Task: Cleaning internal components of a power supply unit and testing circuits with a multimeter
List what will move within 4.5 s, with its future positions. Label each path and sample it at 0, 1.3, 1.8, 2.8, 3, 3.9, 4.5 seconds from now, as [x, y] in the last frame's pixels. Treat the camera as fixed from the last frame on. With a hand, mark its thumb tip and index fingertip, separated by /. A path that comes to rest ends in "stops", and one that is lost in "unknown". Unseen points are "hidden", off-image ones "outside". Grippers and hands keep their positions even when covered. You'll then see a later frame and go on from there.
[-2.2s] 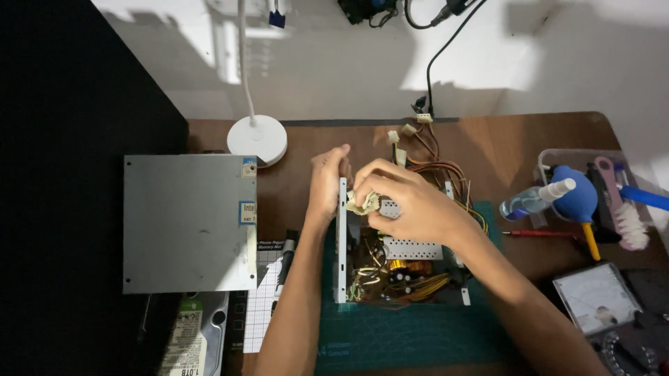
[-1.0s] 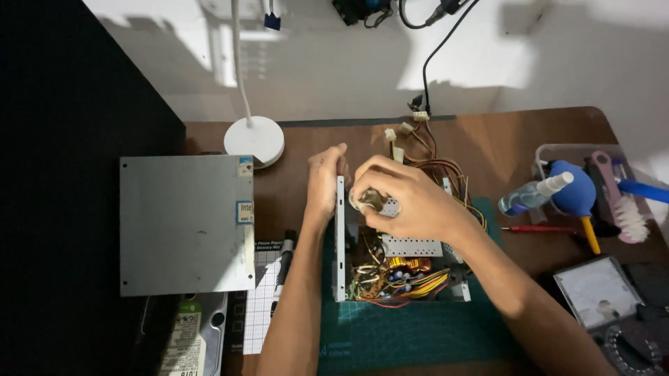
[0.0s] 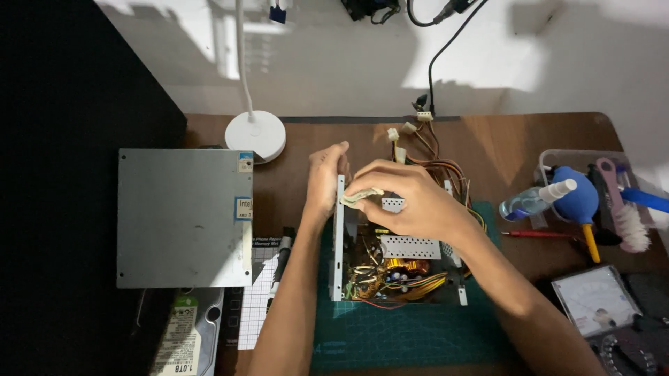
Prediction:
right hand: [361, 204]/[347, 198] [363, 191]/[343, 176] [355, 204]/[351, 188] [369, 193]/[344, 181] [370, 191]/[343, 179] [366, 194]/[354, 188] [363, 202]/[354, 202]

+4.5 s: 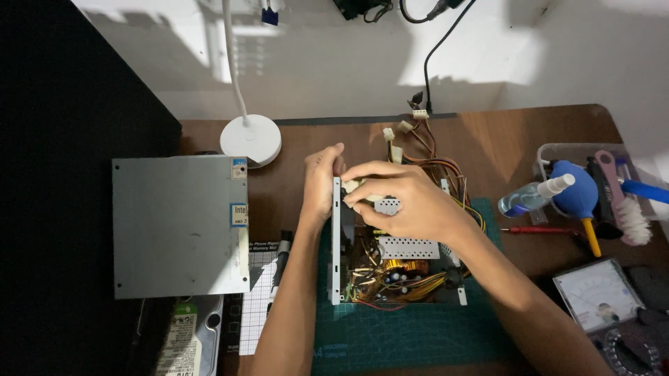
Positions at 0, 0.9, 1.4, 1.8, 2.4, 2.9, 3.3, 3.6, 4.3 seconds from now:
crumpled beige cloth: [353, 188] [352, 200] [353, 201] [352, 199] [352, 199] [354, 202] stops
right hand: [359, 205]/[350, 205] [369, 203]/[347, 208] [363, 200]/[345, 192] [358, 192]/[360, 185] [363, 197]/[338, 192] [363, 198]/[348, 202] [349, 216]/[346, 202] [360, 194]/[350, 172] [355, 204]/[345, 198]

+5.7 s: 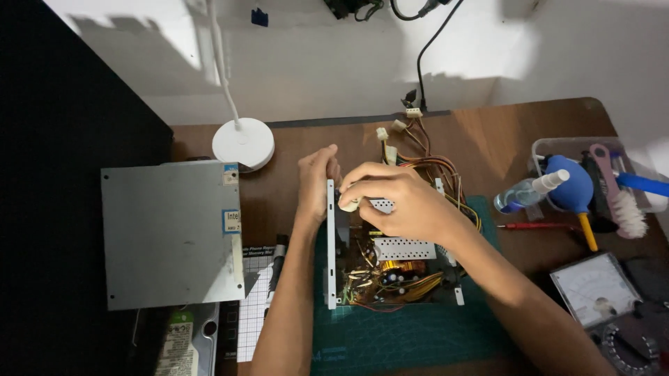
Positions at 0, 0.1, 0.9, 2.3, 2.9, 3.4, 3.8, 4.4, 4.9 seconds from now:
crumpled beige cloth: [349, 204] [349, 202] [354, 232] [348, 209] [347, 216] [348, 209] [351, 205] [341, 233] [347, 210]
right hand: [362, 199]/[342, 206] [358, 202]/[341, 202] [353, 245]/[338, 237] [351, 206]/[336, 204] [356, 213]/[335, 219] [359, 204]/[333, 207] [359, 196]/[330, 190] [361, 232]/[336, 248] [357, 214]/[342, 223]

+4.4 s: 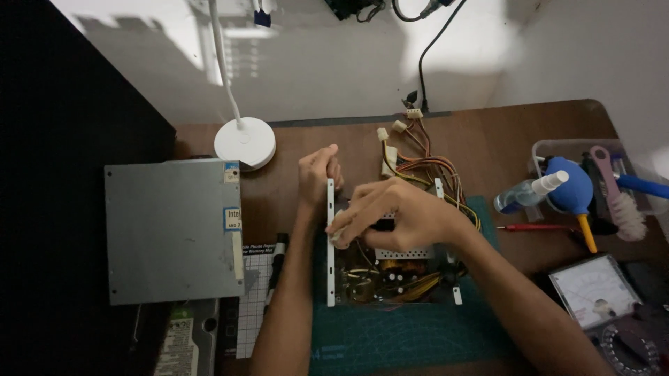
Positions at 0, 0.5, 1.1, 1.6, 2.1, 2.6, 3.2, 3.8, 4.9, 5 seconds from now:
crumpled beige cloth: [340, 231] [346, 208] [351, 198] [350, 196] [357, 195] [359, 197] [370, 186] [493, 152] [623, 165] [623, 167]
left hand: [336, 145]/[330, 177] [333, 144]/[330, 175] [335, 145]/[331, 176] [337, 143]/[330, 177] [338, 143]/[331, 178] [335, 145]/[329, 177] [348, 138]/[348, 170] [489, 158]/[494, 134] [604, 155]/[622, 172] [607, 154]/[627, 170]
right hand: [360, 230]/[335, 245] [356, 213]/[341, 222] [360, 197]/[343, 203] [361, 199]/[346, 201] [363, 199]/[348, 196] [365, 198]/[348, 195] [371, 187]/[367, 177] [485, 151]/[496, 139] [627, 167]/[625, 162] [624, 167]/[617, 165]

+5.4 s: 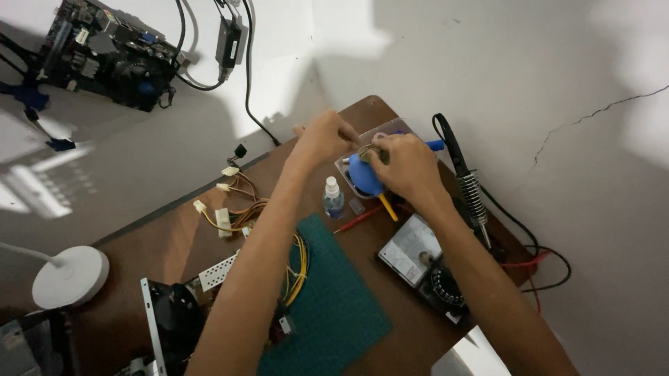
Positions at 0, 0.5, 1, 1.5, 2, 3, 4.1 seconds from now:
red multimeter probe: [358, 219] [358, 219] [364, 215] [367, 214] [370, 214] [370, 211] [386, 229]
left hand: [355, 147]/[365, 142] [285, 130]/[287, 125] [344, 234]/[345, 233] [347, 236]/[343, 236] [352, 233]/[347, 233] [382, 247]/[382, 242] [378, 242]/[374, 237]
right hand: [368, 153]/[371, 144] [369, 153]/[369, 143] [391, 164]/[393, 162] [400, 210]/[403, 209] [407, 205]/[406, 204] [399, 202]/[404, 199] [412, 230]/[404, 222]

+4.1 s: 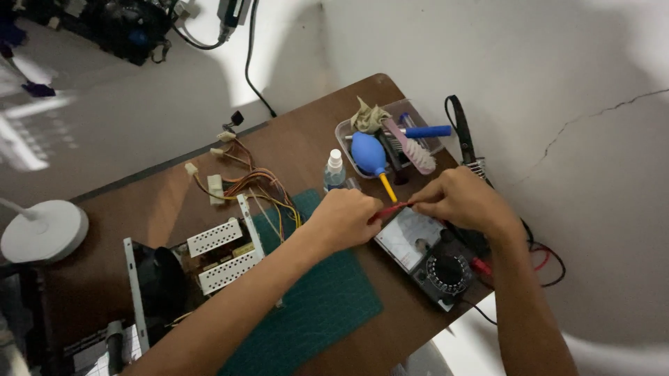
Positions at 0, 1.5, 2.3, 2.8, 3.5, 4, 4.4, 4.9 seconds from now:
red multimeter probe: [385, 212] [121, 230] [115, 214] [109, 209] [148, 218] [152, 223] [149, 231] [137, 233]
black multimeter probe: hidden [180, 236] [178, 254] [176, 249] [128, 254] [138, 253] [148, 239] [162, 222]
left hand: [378, 222]/[373, 217] [119, 234]/[94, 252] [152, 227]/[162, 218] [154, 232]/[157, 213] [102, 226]/[101, 206] [129, 218]/[121, 226] [141, 232]/[133, 222] [110, 224]/[133, 210]
right hand: [415, 212]/[407, 204] [159, 228]/[149, 225] [164, 247]/[149, 241] [135, 233]/[156, 226] [161, 238]/[175, 248] [127, 252]/[157, 262] [130, 249]/[162, 264] [155, 235]/[140, 260]

